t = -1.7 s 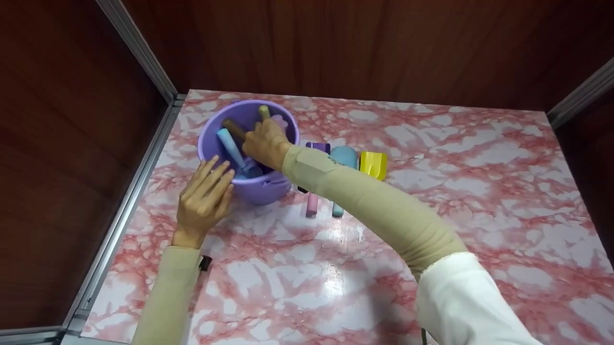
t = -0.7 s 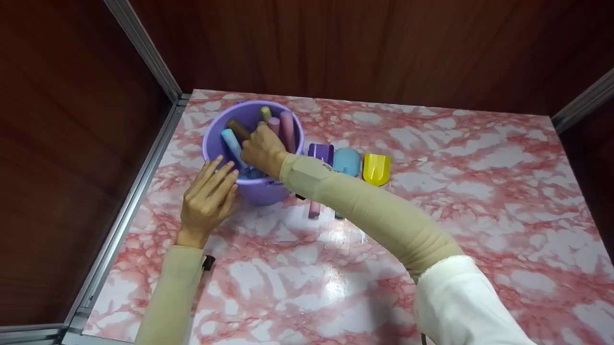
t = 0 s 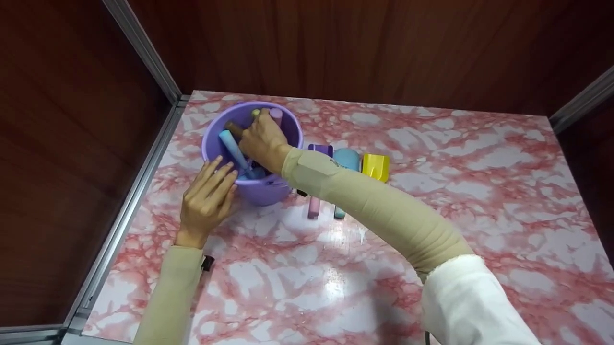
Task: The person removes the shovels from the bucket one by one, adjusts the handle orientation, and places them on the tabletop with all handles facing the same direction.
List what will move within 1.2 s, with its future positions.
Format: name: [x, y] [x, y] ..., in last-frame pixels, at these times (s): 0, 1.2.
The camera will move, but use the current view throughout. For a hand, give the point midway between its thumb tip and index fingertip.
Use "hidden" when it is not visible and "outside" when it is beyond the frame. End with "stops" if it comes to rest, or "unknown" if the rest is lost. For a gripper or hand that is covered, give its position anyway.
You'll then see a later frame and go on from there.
purple square shovel with pink handle: [271, 128] [285, 118]
right hand: [253, 135] [302, 113]

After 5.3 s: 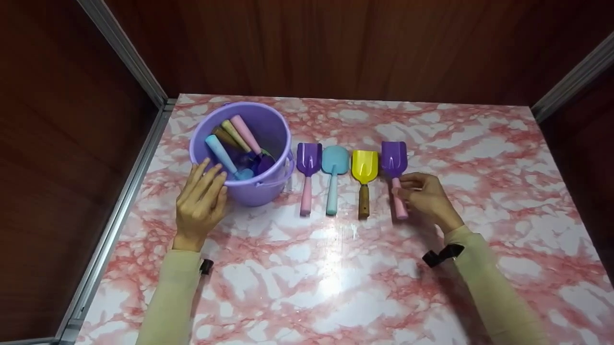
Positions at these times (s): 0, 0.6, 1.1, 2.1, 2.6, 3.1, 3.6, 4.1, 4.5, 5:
right hand: [400, 181] [399, 183] [398, 182] [398, 186] [400, 184] [386, 167] [336, 130] [271, 127] [253, 146] [247, 143]

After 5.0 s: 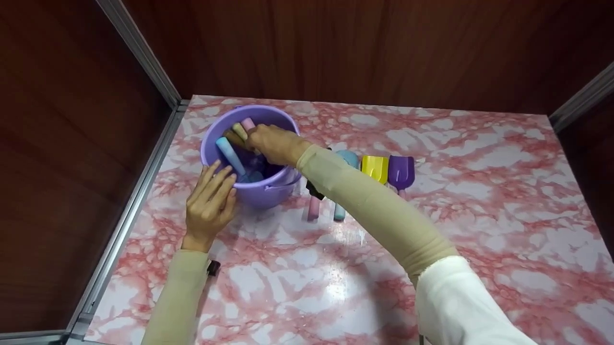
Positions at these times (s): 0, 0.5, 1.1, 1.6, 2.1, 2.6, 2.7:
purple pointed trowel with pink handle: [249, 127] [252, 127] [263, 135] [273, 133] stops
right hand: [257, 146] [259, 138] [264, 146] [275, 143] [274, 128] [283, 117] [287, 117]

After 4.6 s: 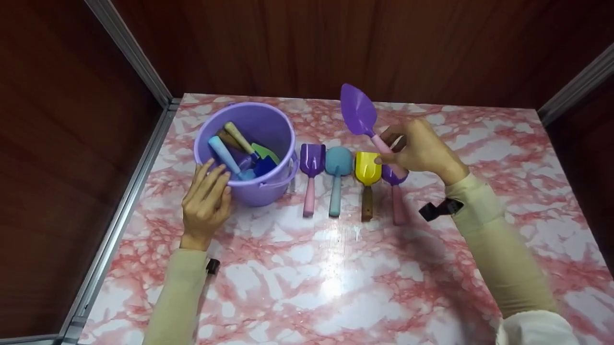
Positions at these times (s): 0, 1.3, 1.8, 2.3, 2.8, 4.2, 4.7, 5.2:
purple pointed trowel with pink handle: hidden [420, 168] [425, 182] [426, 188] [425, 187] [418, 189] stops

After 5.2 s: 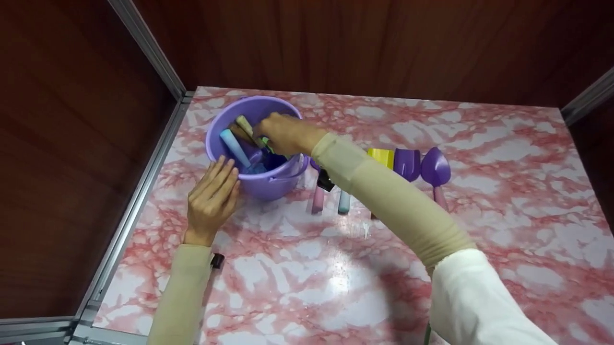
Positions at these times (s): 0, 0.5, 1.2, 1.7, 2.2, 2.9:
blue trowel with light wooden handle: [259, 140] [251, 136] [264, 136] [268, 136] [271, 133] [278, 126]
right hand: [267, 139] [261, 148] [267, 142] [273, 137] [275, 123] [291, 106]

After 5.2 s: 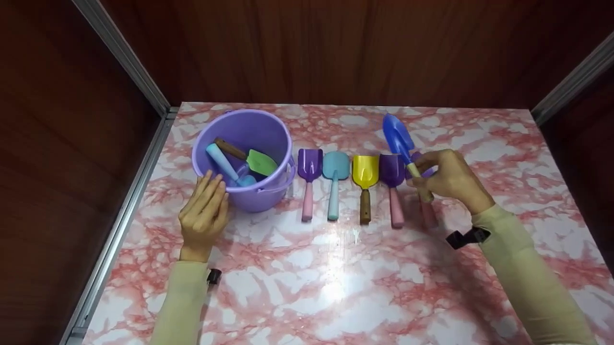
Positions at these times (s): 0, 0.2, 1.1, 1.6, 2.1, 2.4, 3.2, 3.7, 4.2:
blue trowel with light wooden handle: hidden [417, 164] [446, 183] [450, 189] [451, 190] [451, 191] [451, 191] [451, 191] hidden

